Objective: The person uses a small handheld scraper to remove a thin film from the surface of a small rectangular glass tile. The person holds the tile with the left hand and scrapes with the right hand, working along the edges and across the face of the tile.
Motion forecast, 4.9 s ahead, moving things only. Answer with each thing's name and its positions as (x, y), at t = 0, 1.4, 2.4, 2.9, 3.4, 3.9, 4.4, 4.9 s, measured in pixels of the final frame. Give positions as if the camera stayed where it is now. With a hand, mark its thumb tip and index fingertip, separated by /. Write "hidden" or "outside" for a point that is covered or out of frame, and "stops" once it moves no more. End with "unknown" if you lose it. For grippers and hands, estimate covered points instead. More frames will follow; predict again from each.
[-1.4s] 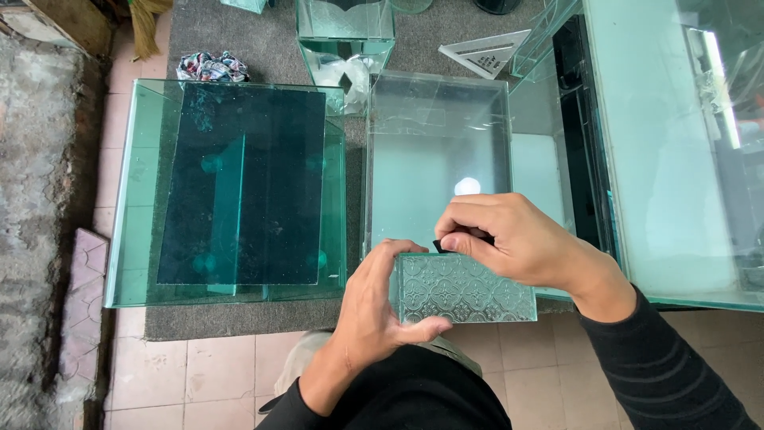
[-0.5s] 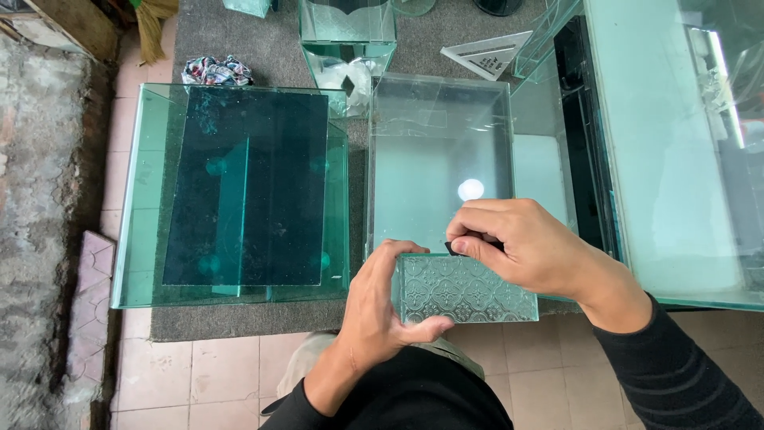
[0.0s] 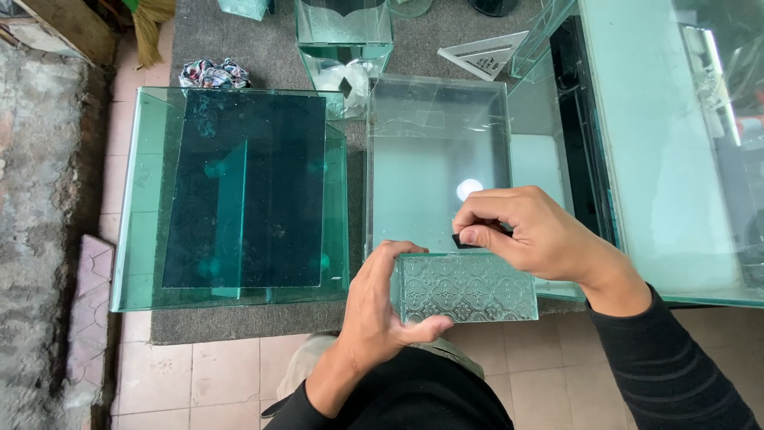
small black scraper blade: (473, 235) (455, 241) (466, 242) (441, 241) (437, 242) (456, 242) (467, 237) (454, 244)
right hand: (460, 233)/(467, 246) (441, 243)/(448, 254) (450, 241)/(459, 255) (427, 242)/(440, 254) (425, 243)/(434, 255) (445, 243)/(453, 256) (455, 236)/(459, 249) (443, 244)/(445, 254)

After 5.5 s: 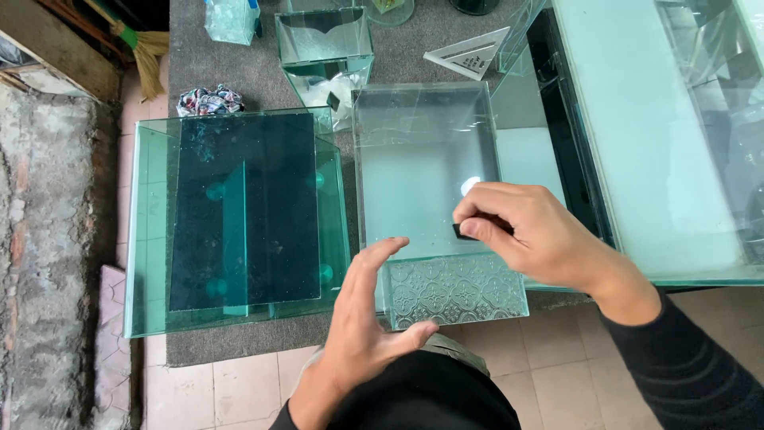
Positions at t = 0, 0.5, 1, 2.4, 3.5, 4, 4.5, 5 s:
small black scraper blade: (474, 228) (489, 227) (480, 227) (472, 230) (471, 226) (467, 227) (465, 231) (439, 254)
left hand: (437, 323)/(402, 244) (432, 308)/(449, 256) (436, 321)/(445, 250) (408, 312)/(409, 275) (418, 303)/(404, 266) (411, 317)/(426, 258) (383, 353)/(388, 246) (402, 338)/(388, 258)
right hand: (462, 224)/(468, 236) (493, 213)/(485, 226) (480, 214)/(473, 225) (474, 218)/(469, 232) (475, 216)/(470, 228) (471, 218)/(467, 225) (467, 220)/(465, 231) (423, 250)/(425, 255)

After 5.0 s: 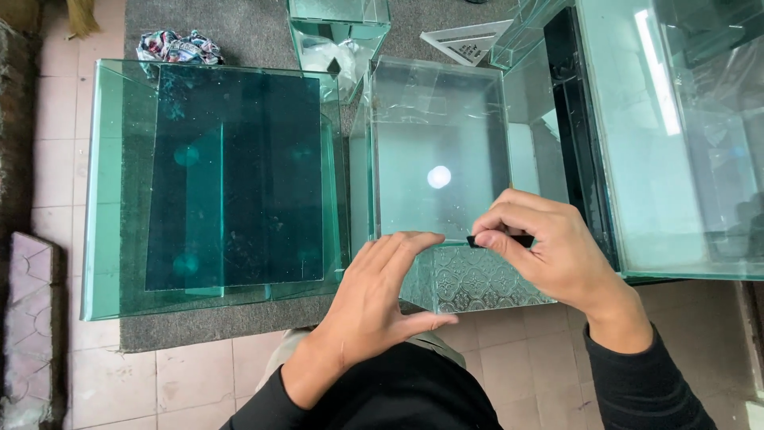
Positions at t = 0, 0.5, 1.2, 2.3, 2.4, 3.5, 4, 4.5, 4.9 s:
small black scraper blade: (493, 240) (500, 237) (527, 239) (532, 237) (524, 232) (500, 234) (534, 229) (501, 230) (508, 228)
left hand: (460, 323)/(443, 242) (462, 322)/(445, 238) (458, 306)/(425, 246) (498, 320)/(468, 248) (491, 320)/(457, 229) (484, 312)/(435, 236) stops
right hand: (478, 235)/(475, 240) (490, 226)/(492, 234) (531, 218)/(525, 228) (523, 221)/(520, 235) (512, 218)/(511, 228) (488, 227)/(488, 238) (524, 223)/(524, 235) (489, 228)/(488, 236) (497, 224)/(494, 232)

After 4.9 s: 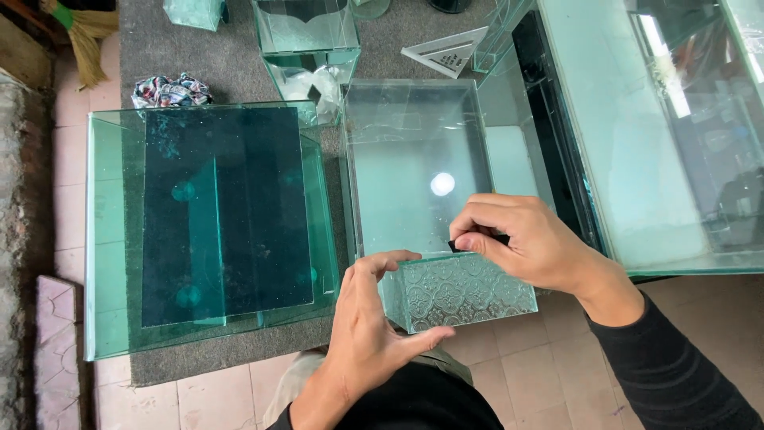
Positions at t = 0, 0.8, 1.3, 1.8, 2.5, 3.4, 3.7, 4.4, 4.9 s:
small black scraper blade: (472, 242) (474, 246) (472, 247) (479, 248) (486, 249) (470, 254) (461, 255) (466, 253) (470, 249)
left hand: (454, 329)/(401, 259) (455, 331)/(402, 260) (456, 330)/(402, 262) (455, 330)/(397, 281) stops
right hand: (459, 239)/(459, 247) (460, 241)/(462, 250) (461, 242)/(460, 251) (466, 242)/(469, 251) (474, 239)/(479, 249) (459, 245)/(460, 254) (446, 248)/(445, 251) (452, 245)/(451, 250) (456, 243)/(456, 251)

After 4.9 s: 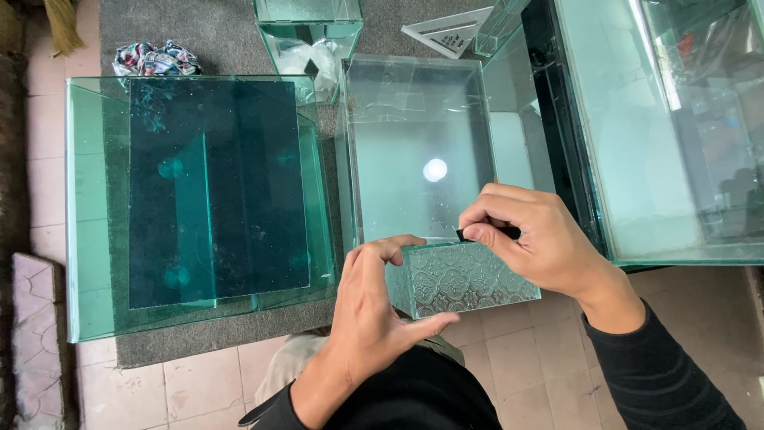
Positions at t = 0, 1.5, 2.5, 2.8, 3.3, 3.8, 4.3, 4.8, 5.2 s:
small black scraper blade: (480, 234) (474, 230) (484, 234) (487, 232) (553, 219) (556, 215) (542, 215) (538, 217) (562, 217)
left hand: (460, 320)/(399, 269) (461, 319)/(401, 268) (460, 319)/(398, 269) (461, 318)/(409, 245) (489, 247)/(475, 244) (497, 228)/(477, 217) (454, 231)/(435, 252) (476, 229)/(465, 243) (441, 218)/(422, 234)
right hand: (466, 227)/(465, 235) (458, 230)/(458, 240) (469, 234)/(469, 247) (473, 233)/(474, 246) (568, 193)/(547, 213) (570, 190)/(554, 200) (555, 193)/(540, 202) (558, 189)/(536, 198) (584, 195)/(564, 197)

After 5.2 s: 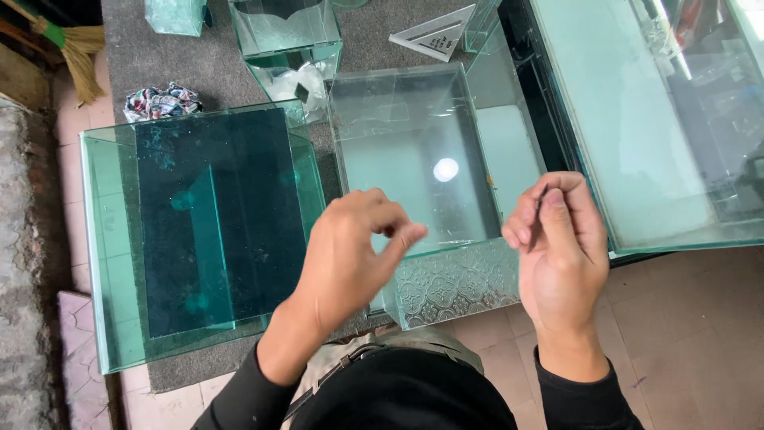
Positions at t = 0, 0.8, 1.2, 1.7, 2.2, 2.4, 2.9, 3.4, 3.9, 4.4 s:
small glass box with patterned glass face: (460, 283) (460, 283) (466, 280) (464, 266) (450, 257) (446, 252) (446, 252) (435, 236) stops
small black scraper blade: (538, 215) (574, 245) (554, 242) (568, 294) (540, 314) (543, 303) (545, 235) (481, 242) (474, 244) (468, 241)
left hand: (419, 228)/(401, 245) (515, 354)/(514, 265) (451, 321)/(434, 251) (427, 272)/(470, 211) (394, 244)/(476, 216) (442, 332)/(493, 196) (465, 325)/(476, 259) (473, 319)/(425, 239) (442, 311)/(402, 243) (439, 305)/(400, 244)
right hand: (558, 191)/(538, 195) (584, 224)/(569, 237) (560, 218)/(546, 240) (574, 265)/(565, 291) (547, 287)/(532, 312) (555, 277)/(534, 299) (553, 208)/(527, 220) (481, 235)/(488, 251) (475, 236)/(489, 251) (468, 233)/(481, 248)

